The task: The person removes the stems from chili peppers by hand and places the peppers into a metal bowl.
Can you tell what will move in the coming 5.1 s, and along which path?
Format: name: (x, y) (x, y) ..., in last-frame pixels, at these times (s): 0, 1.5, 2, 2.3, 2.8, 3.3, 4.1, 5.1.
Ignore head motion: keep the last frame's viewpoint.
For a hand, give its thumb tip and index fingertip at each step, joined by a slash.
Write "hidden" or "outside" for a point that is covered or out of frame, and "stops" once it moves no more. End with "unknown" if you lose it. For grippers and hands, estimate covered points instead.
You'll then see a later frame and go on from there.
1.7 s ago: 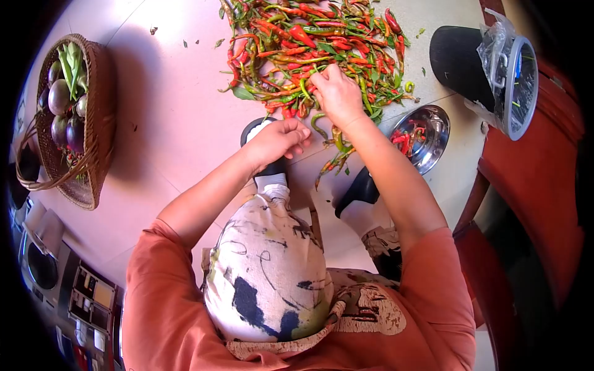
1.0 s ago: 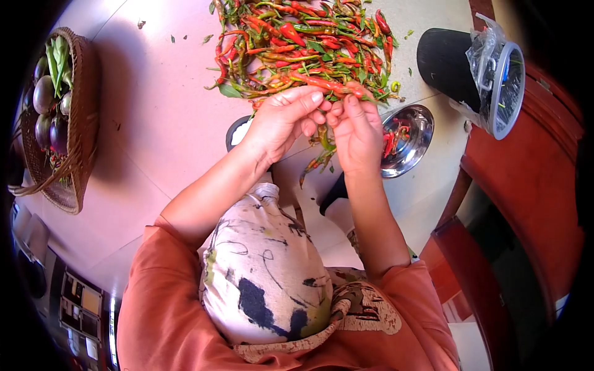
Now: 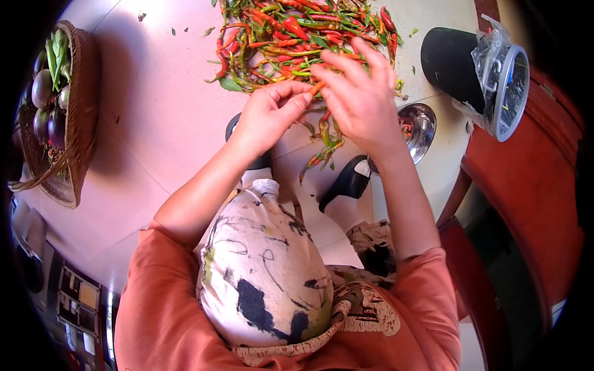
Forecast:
slender red chili pepper: (314, 91) (286, 103) (265, 105) (270, 105) (280, 106) hidden hidden hidden
long green-orange chili pepper: hidden hidden hidden (288, 60) (298, 82) (303, 86) (297, 91) (298, 93)
left hand: (308, 97)/(313, 94) (279, 96)/(289, 98) (263, 79)/(270, 79) (270, 76)/(275, 78) (286, 72)/(302, 65) (288, 75)/(300, 75) (285, 77)/(295, 80) (286, 88)/(296, 81)
right hand: (330, 90)/(325, 71) (303, 124)/(310, 122) (302, 55)/(304, 46) (301, 58)/(303, 55) (311, 98)/(301, 101) (324, 91)/(303, 98) (310, 103)/(298, 108) (323, 99)/(327, 90)

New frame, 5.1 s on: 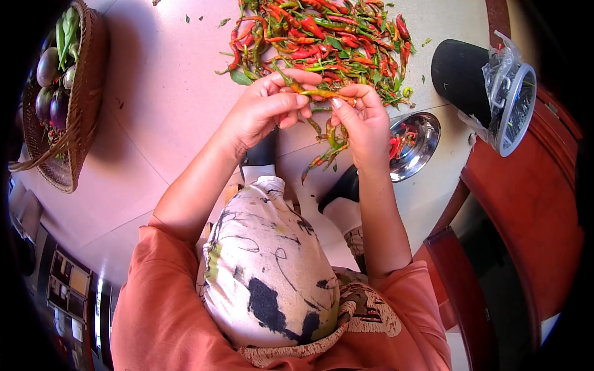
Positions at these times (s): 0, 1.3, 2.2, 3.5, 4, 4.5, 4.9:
long green-orange chili pepper: (314, 93) (302, 104) (309, 143) (311, 66) (287, 79) (293, 86) (279, 80)
plump red chili pepper: (313, 27) (313, 27) (313, 27) (331, 53) (330, 76) (320, 84) (320, 92)
left hand: (302, 86)/(313, 80) (290, 97)/(313, 101) (311, 149)/(306, 142) (296, 58)/(302, 67) (320, 86)/(319, 88) (323, 104)/(324, 78) (295, 74)/(324, 69)
right hand: (338, 101)/(342, 92) (541, 112)/(552, 111) (317, 138)/(315, 140) (344, 44)/(340, 34) (347, 66)/(345, 61) (350, 76)/(342, 75) (516, 109)/(502, 84)

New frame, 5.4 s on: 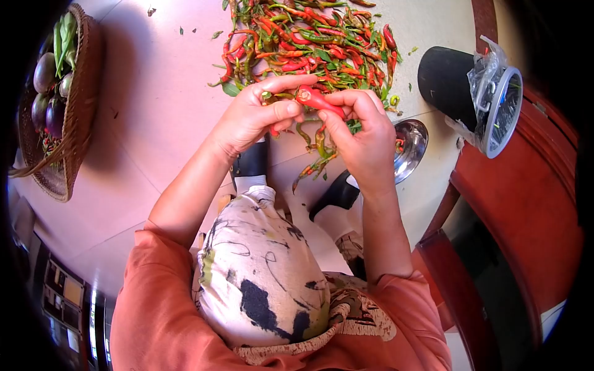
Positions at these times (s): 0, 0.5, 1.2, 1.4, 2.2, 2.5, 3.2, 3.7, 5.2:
slender red chili pepper: (273, 130) hidden hidden hidden (257, 127) (259, 132) (232, 166) (216, 189) (254, 147)
long green-orange chili pepper: (273, 98) (275, 101) (265, 111) (264, 108) hidden hidden (245, 126) (198, 158) (238, 105)
plump red chili pepper: (319, 102) (305, 101) (294, 120) (295, 116) (290, 95) (296, 104) (288, 139) (233, 154) (266, 137)
left hand: (296, 101)/(311, 81) (306, 116)/(309, 90) (295, 122)/(299, 105) (293, 116)/(298, 101) (260, 90)/(281, 87) (271, 94)/(294, 96) (269, 127)/(283, 127) (219, 152)/(236, 145) (266, 98)/(270, 113)
right hand: (330, 112)/(336, 100) (317, 110)/(319, 97) (306, 113)/(309, 109) (307, 105)/(310, 100) (315, 105)/(314, 84) (318, 100)/(314, 91) (313, 145)/(311, 137) (296, 140)/(294, 134) (314, 120)/(299, 116)

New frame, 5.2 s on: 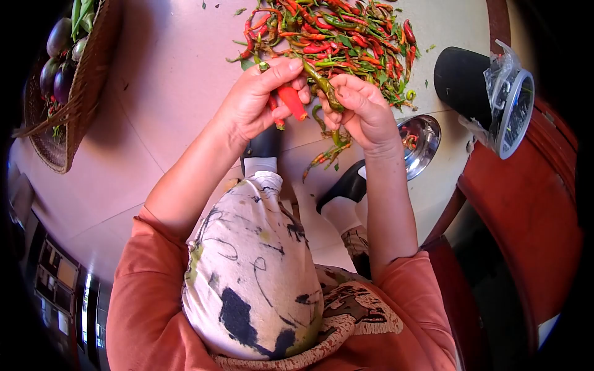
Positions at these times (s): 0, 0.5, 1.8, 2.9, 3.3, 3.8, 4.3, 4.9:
slender red chili pepper: (276, 113) hidden (303, 114) (294, 110) (291, 104) (289, 104) (286, 110) (284, 116)
long green-orange chili pepper: (264, 67) (269, 65) (284, 65) hidden hidden hidden hidden hidden
plump red chili pepper: (291, 101) (301, 96) (313, 94) (285, 83) (276, 87) (278, 87) (283, 89) (272, 99)
curved olive-green chili pepper: (322, 84) (319, 73) (327, 77) (306, 69) (290, 73) (289, 74) (294, 73) (285, 86)
left hand: (294, 62)/(296, 79) (305, 58)/(311, 61) (311, 58)/(322, 60) (272, 42)/(292, 43) (258, 45)/(278, 48) (270, 47)/(303, 43) (279, 51)/(308, 43) (271, 59)/(294, 59)
right hand: (342, 91)/(325, 87) (333, 90)/(325, 81) (334, 100)/(333, 95) (345, 105)/(343, 98) (325, 82)/(310, 80) (318, 89)/(314, 84) (313, 92)/(315, 86) (371, 44)/(371, 43)

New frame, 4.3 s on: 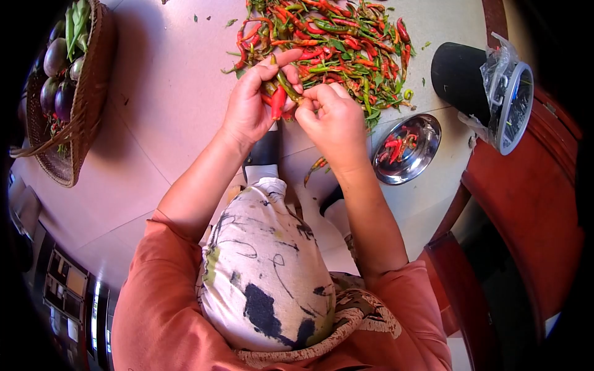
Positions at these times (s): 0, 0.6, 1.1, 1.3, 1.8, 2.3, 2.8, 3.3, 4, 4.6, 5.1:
slender red chili pepper: (283, 121) (281, 127) (293, 133) (294, 125) (298, 115) hidden hidden hidden (293, 114) (299, 121) hidden
plump red chili pepper: (278, 102) (268, 110) (289, 118) (289, 110) (293, 103) (288, 100) hidden hidden (277, 100) (282, 104) (306, 120)
curved olive-green chili pepper: (287, 85) (280, 97) (302, 109) (303, 103) (309, 96) (302, 91) hidden hidden (288, 84) (294, 90) hidden
thick green-brown chili pepper: (332, 28) (332, 28) (352, 24) (366, 65) (341, 95) (328, 88) (330, 97) (333, 97) (295, 67) (302, 70) (322, 74)
left hand: (270, 65)/(298, 54) (265, 71)/(287, 69) (293, 72)/(306, 90) (299, 66)/(311, 80) (327, 71)/(337, 71) (316, 64)/(319, 73) (323, 78)/(324, 75) (330, 88)/(329, 83) (284, 56)/(306, 59) (288, 56)/(313, 58) (331, 76)/(340, 76)
right hand: (307, 102)/(309, 97) (364, 48)/(363, 46) (360, 40)/(358, 37) (379, 65)/(355, 62) (352, 95)/(328, 104) (339, 112)/(332, 109) (334, 85)/(321, 95) (339, 92)/(326, 104) (395, 96)/(374, 88) (550, 96)/(557, 88) (337, 92)/(343, 86)

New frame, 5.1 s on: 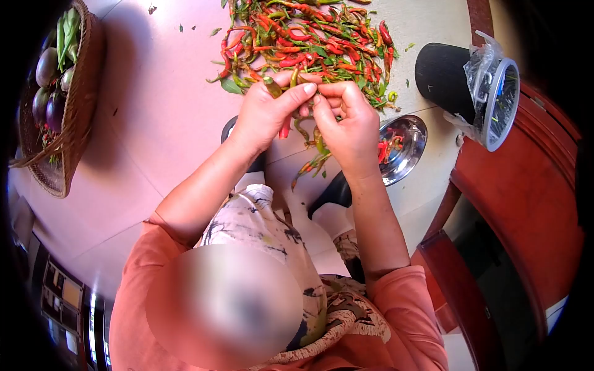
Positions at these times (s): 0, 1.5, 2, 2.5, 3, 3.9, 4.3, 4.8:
plump red chili pepper: (285, 128) (361, 145) (367, 150) hidden hidden hidden hidden hidden
thick green-brown chili pepper: (299, 82) (385, 131) (396, 127) hidden hidden hidden hidden hidden
orange-red chili pepper with long stem: hidden hidden hidden hidden (302, 75) (330, 85) (313, 85) (302, 89)
small red chili pepper: hidden hidden hidden hidden hidden (259, 69) (285, 95) hidden
left hand: (308, 83)/(317, 82) (380, 121)/(391, 122) (392, 123)/(400, 128) (413, 157)/(391, 137) (301, 107)/(303, 115) (257, 79)/(266, 72) (298, 94)/(308, 97) (290, 91)/(304, 96)
right hand: (315, 99)/(321, 92) (445, 173)/(446, 164) (400, 147)/(409, 136) (506, 135)/(518, 130) (306, 83)/(305, 74) (357, 89)/(354, 77) (336, 94)/(337, 86) (306, 119)/(311, 109)

